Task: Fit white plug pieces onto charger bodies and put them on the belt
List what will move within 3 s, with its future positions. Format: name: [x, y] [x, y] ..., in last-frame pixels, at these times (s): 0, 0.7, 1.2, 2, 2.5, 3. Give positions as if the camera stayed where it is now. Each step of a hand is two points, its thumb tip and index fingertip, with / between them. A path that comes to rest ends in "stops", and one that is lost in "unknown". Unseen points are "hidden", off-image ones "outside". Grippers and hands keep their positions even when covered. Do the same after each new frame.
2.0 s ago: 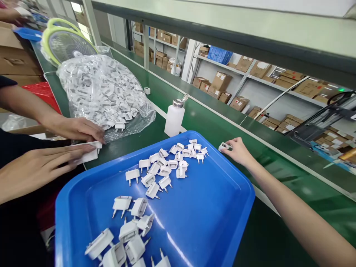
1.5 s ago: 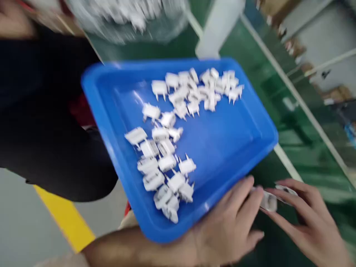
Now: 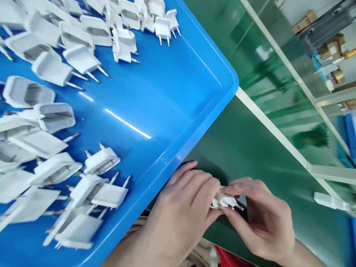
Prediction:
white two-pin plug piece: [227, 200] [222, 197] [221, 203] [212, 176] [338, 210] outside
white charger body: [215, 200] [213, 198] [212, 201] [213, 194] [325, 208] [352, 223]
left hand: [223, 201]/[222, 190] [228, 205]/[220, 196] [220, 199]/[219, 192] [216, 203]/[210, 159] unknown
right hand: [228, 204]/[227, 193] [226, 203]/[221, 198] [224, 200]/[219, 196] [218, 216]/[221, 205] [321, 206]/[328, 200] outside

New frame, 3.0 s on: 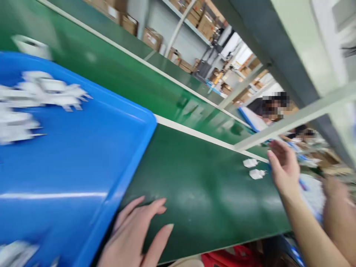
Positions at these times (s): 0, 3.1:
white charger body: [32, 47] [166, 204]
right hand: [264, 154]/[271, 142] [182, 201]/[166, 177]

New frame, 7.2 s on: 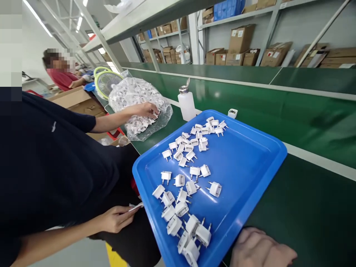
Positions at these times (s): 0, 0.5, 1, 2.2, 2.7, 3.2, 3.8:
white charger body: [233, 113] [233, 113] [233, 113] hidden hidden [299, 263] outside
white two-pin plug piece: [215, 190] [215, 190] [215, 190] [215, 190] [217, 191] [338, 248] outside

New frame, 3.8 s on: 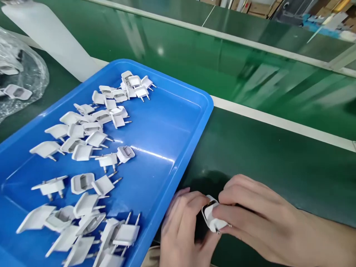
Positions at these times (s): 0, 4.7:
left hand: [215, 213]/[211, 202] [219, 227]/[211, 188]
right hand: [224, 218]/[215, 222] [232, 247]/[206, 225]

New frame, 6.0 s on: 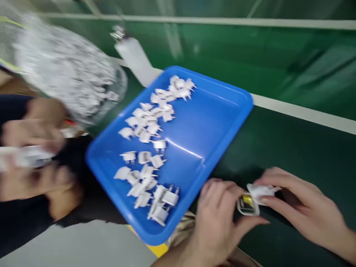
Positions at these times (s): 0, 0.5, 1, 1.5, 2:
white charger body: [248, 204] [245, 206] [244, 207] stops
left hand: [270, 225]/[244, 195] [257, 210]/[250, 196] [255, 211]/[248, 198] [255, 210]/[248, 200] [252, 208]/[248, 201]

